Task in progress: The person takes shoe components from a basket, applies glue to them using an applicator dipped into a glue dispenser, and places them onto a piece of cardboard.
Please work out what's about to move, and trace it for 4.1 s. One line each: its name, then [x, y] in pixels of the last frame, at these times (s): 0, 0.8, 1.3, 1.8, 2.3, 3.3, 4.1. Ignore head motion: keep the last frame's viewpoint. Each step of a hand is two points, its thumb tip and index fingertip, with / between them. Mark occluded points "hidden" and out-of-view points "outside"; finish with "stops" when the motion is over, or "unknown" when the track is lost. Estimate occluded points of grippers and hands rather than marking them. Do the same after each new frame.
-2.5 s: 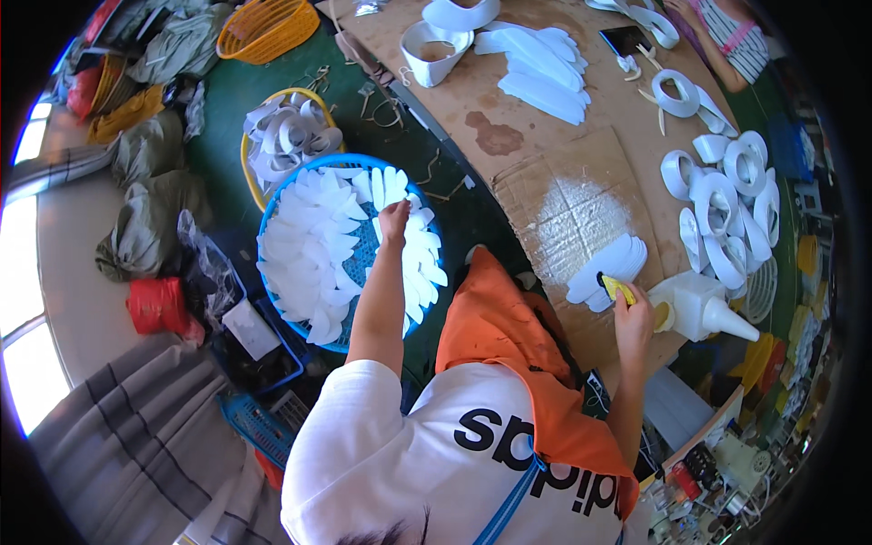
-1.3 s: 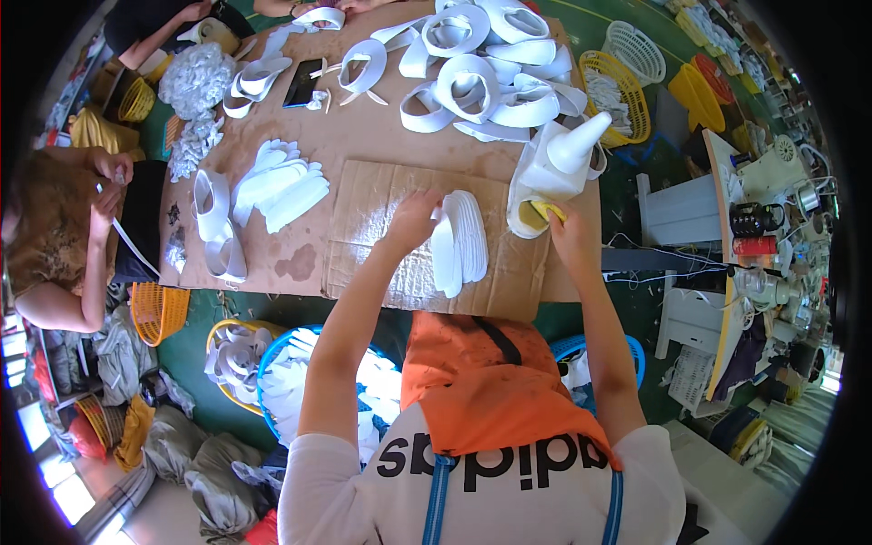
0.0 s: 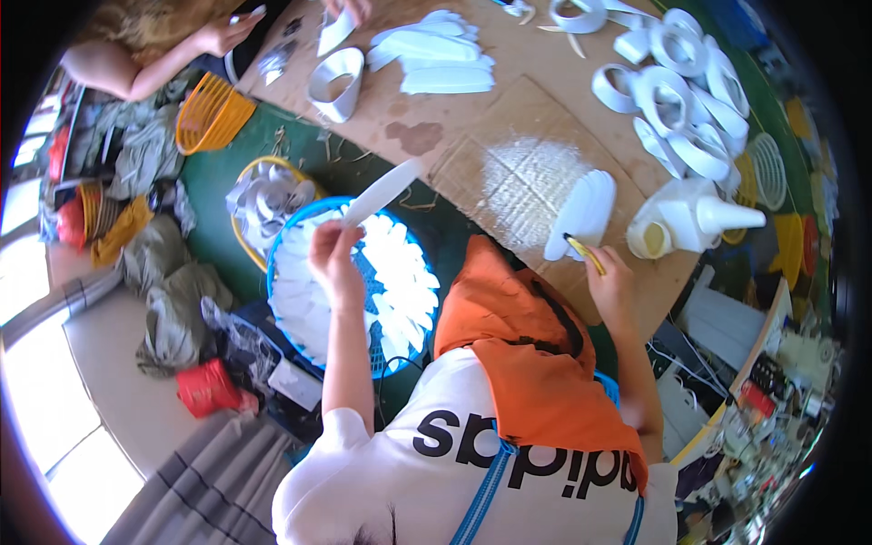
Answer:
yellow glue brush: [583, 252] [574, 264] [644, 257] [592, 225] [585, 234] [652, 244] [558, 215]
white oblong shoe piece: [570, 218] [559, 220] [580, 187] [558, 204] [341, 282] hidden hidden
left hand: [349, 227]/[344, 225] [558, 207]/[573, 178] [535, 222]/[554, 218] [524, 244]/[532, 234] [341, 288]/[339, 286] [568, 200]/[581, 189] [523, 244]/[534, 235]
right hand: [590, 259]/[589, 249] [584, 272]/[582, 265] [646, 253]/[649, 242] [584, 239]/[580, 233] [589, 240]/[588, 228] [657, 251]/[663, 240] [573, 205]/[571, 203]

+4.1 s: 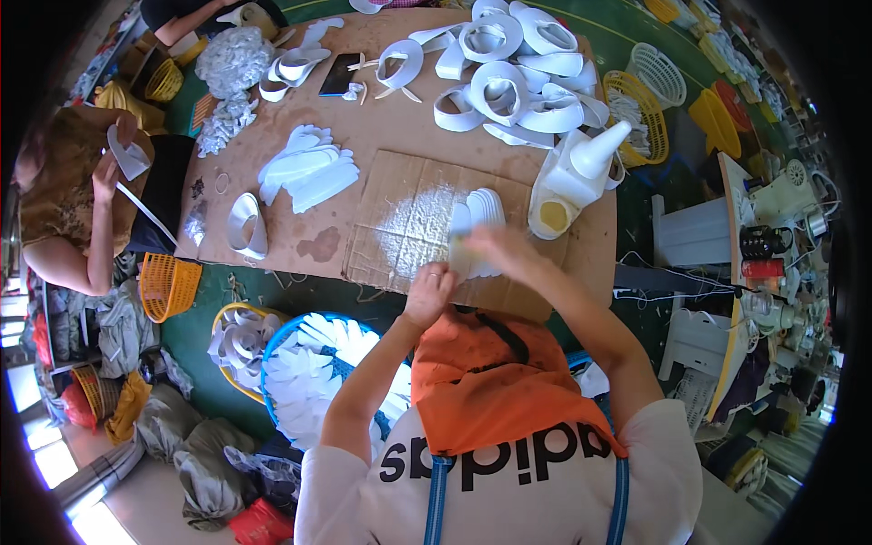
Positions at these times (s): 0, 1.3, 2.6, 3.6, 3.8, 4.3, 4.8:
yellow glue brush: [466, 249] [475, 236] [495, 254] [478, 195] [485, 253] [567, 218] [563, 220]
white oblong shoe piece: hidden [471, 238] [452, 241] hidden hidden hidden hidden
left hand: [452, 289]/[456, 277] [445, 229]/[443, 212] [443, 283]/[447, 281] [401, 395]/[393, 392] [415, 399]/[410, 398] [424, 260]/[422, 241] [468, 227]/[476, 200]
right hand: [474, 234]/[473, 233] [483, 249]/[480, 243] [494, 264]/[493, 260] [488, 202]/[486, 195] [493, 266]/[486, 256] [569, 225]/[569, 221] [569, 224]/[568, 216]

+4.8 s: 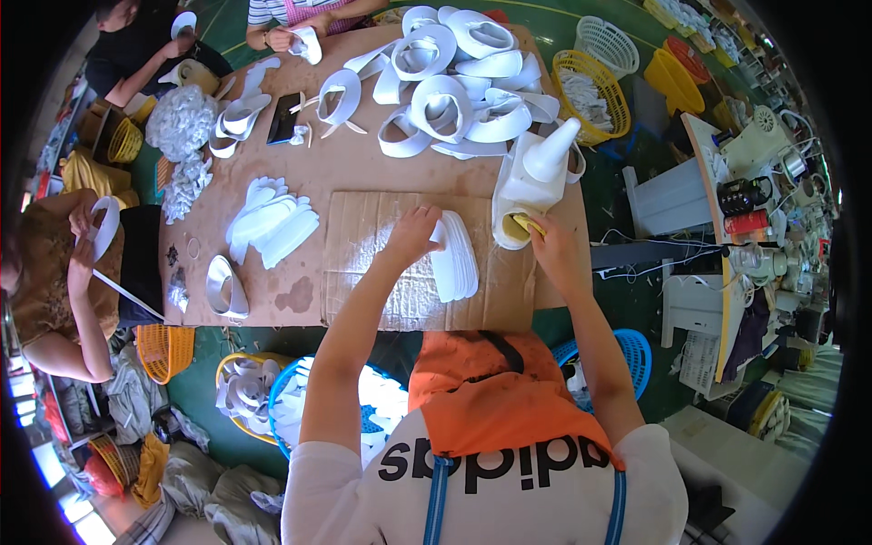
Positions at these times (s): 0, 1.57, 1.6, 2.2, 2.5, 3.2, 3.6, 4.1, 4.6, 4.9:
yellow glue brush: [527, 223] [435, 280] [445, 298] [520, 223] [540, 234] [466, 279] [470, 280] [473, 276] [472, 263] [428, 255]
white oblong shoe piece: [444, 259] [421, 267] [422, 267] [428, 267] [414, 238] [419, 257] [421, 255] [318, 335] hidden hidden
left hand: [436, 247]/[439, 219] [405, 257]/[404, 238] [406, 250]/[404, 229] [412, 249]/[409, 231] [405, 270]/[409, 263] [435, 305]/[441, 289] [436, 292]/[434, 276] [312, 377]/[307, 373] [377, 393]/[370, 390] [395, 246]/[389, 230]
right hand: [534, 227]/[533, 218] [447, 282]/[439, 280] [452, 304]/[447, 303] [528, 228]/[527, 217] [541, 240]/[541, 226] [469, 282]/[465, 274] [477, 278]/[472, 271] [481, 277]/[476, 268] [476, 261]/[475, 254] [452, 258]/[438, 255]

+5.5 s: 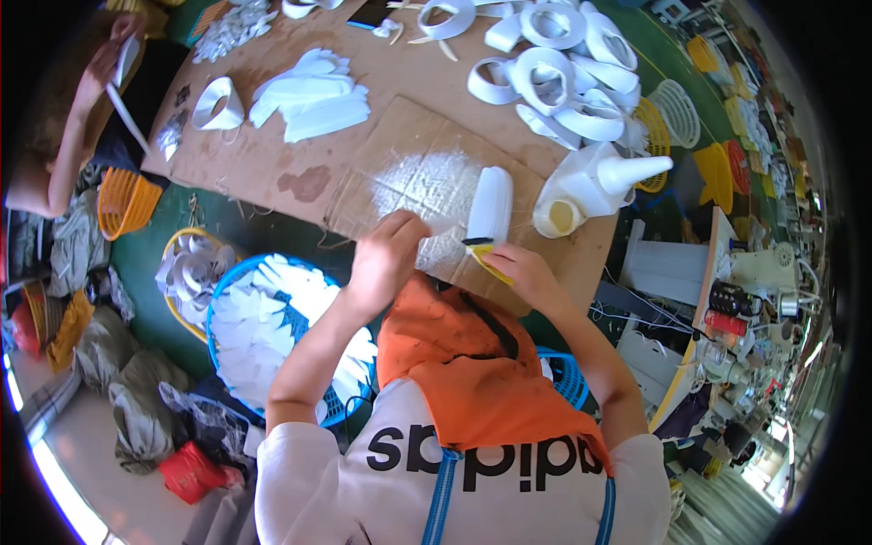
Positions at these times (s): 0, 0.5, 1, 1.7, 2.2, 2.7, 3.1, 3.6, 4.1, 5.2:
yellow glue brush: [488, 258] [509, 242] [481, 233] [576, 227] [471, 237] [510, 216] [500, 207] [517, 249] [570, 208] [507, 223]
white oblong shoe piece: [439, 225] [350, 358] hidden hidden hidden hidden hidden hidden hidden hidden
white oblong shoe piece: [484, 208] [484, 208] [484, 208] [486, 209] [469, 204] [279, 319] hidden hidden hidden hidden
white oblong shoe piece: hidden hidden hidden hidden hidden [479, 213] [479, 213] [485, 215] [484, 201] [403, 243]
left hand: [411, 237]/[422, 233] [356, 368]/[355, 368] [440, 204]/[446, 182] [475, 182]/[487, 173] [449, 246]/[456, 240] [274, 334]/[272, 333] [342, 318]/[341, 323] [471, 194]/[486, 168] [467, 184]/[482, 160] [405, 240]/[408, 236]
right hand: [499, 266]/[489, 257] [515, 245]/[510, 233] [484, 246]/[482, 239] [576, 241]/[578, 229] [483, 249]/[477, 241] [516, 216]/[514, 208] [505, 203]/[502, 196] [514, 253]/[513, 245] [574, 214]/[576, 206] [513, 225]/[514, 218]

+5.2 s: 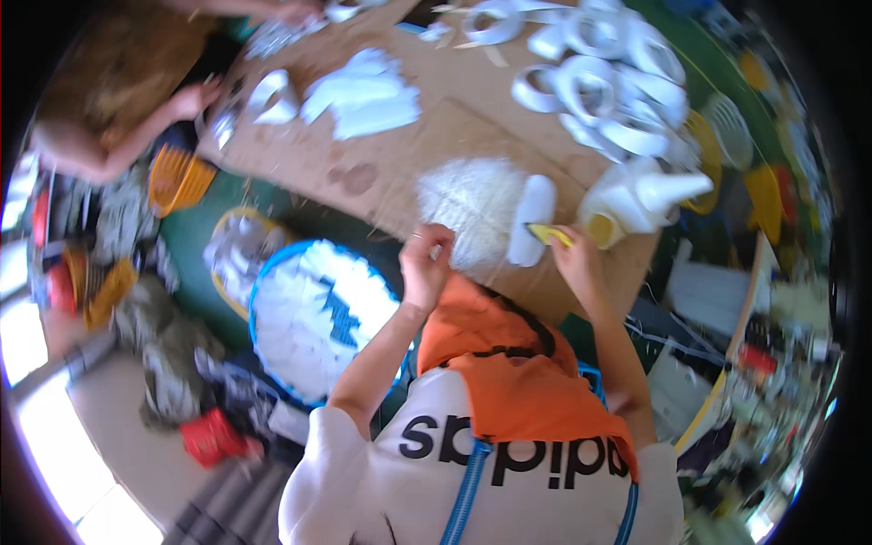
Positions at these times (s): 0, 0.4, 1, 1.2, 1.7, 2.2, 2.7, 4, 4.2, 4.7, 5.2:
yellow glue brush: [548, 234] [555, 232] [531, 266] [608, 239] [547, 185] [558, 231] [556, 201] [518, 263] [546, 235] [563, 226] [561, 182]
white oblong shoe piece: [441, 245] [320, 309] hidden hidden hidden hidden hidden hidden hidden hidden hidden
white oblong shoe piece: [526, 219] [526, 219] [529, 222] [529, 222] [526, 222] [436, 215] hidden hidden hidden hidden hidden
white oblong shoe piece: hidden hidden hidden hidden hidden [535, 221] [535, 221] [514, 219] [505, 218] [344, 331] hidden
left hand: [446, 242]/[449, 239] [322, 314]/[320, 313] [527, 197]/[540, 173] [524, 199]/[536, 179] [492, 262]/[500, 260] [410, 247]/[405, 241] [374, 307]/[364, 303] [485, 261]/[493, 249] [478, 247]/[485, 239] [348, 337]/[348, 336] [375, 315]/[375, 318]
right hand: [553, 236]/[555, 230] [559, 233]/[560, 225] [537, 278]/[535, 271] [614, 249]/[614, 243] [551, 188]/[551, 179] [563, 235]/[563, 230] [564, 200]/[563, 193] [531, 263]/[526, 256] [553, 239]/[553, 230] [566, 228]/[566, 220] [568, 187]/[563, 178]

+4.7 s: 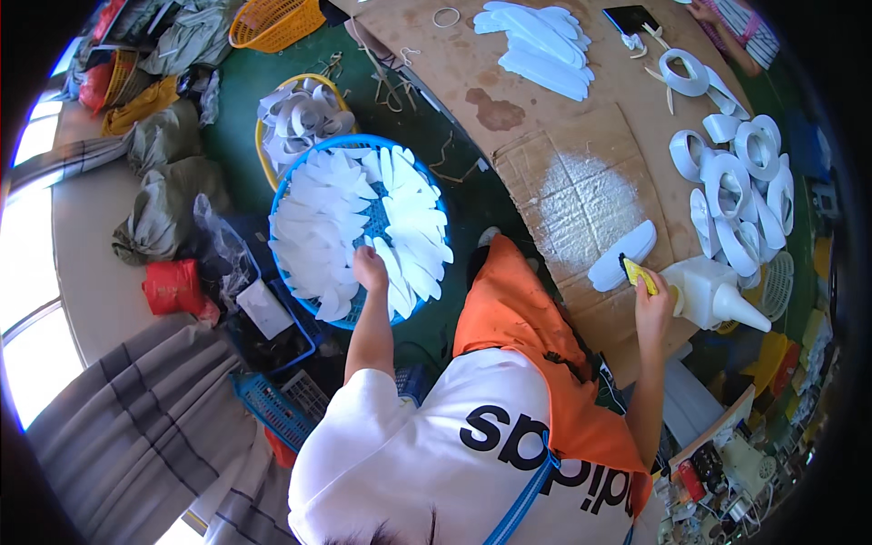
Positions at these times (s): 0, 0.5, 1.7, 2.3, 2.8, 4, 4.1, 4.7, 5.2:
yellow glue brush: [638, 274] [658, 237] [651, 265] [656, 311] [666, 305] stops
white oblong shoe piece: [369, 245] hidden [404, 244] hidden hidden hidden hidden hidden hidden
white oblong shoe piece: [620, 255] [620, 255] [620, 255] [603, 242] [606, 248] [605, 247] [606, 245] [608, 246] [652, 221]
left hand: [370, 253]/[371, 252] [401, 244]/[399, 247] [417, 248]/[412, 258] [612, 225]/[634, 215] [607, 230]/[617, 216] [607, 240]/[630, 221] [605, 238]/[627, 216] [609, 238]/[630, 209] [624, 228]/[643, 228]
right hand: [640, 278]/[642, 271] [661, 246]/[661, 235] [652, 279]/[653, 258] [651, 320]/[654, 313] [665, 311]/[672, 305] [666, 313]/[671, 307] [666, 312]/[671, 305] [664, 309]/[670, 304] [666, 317]/[673, 311]

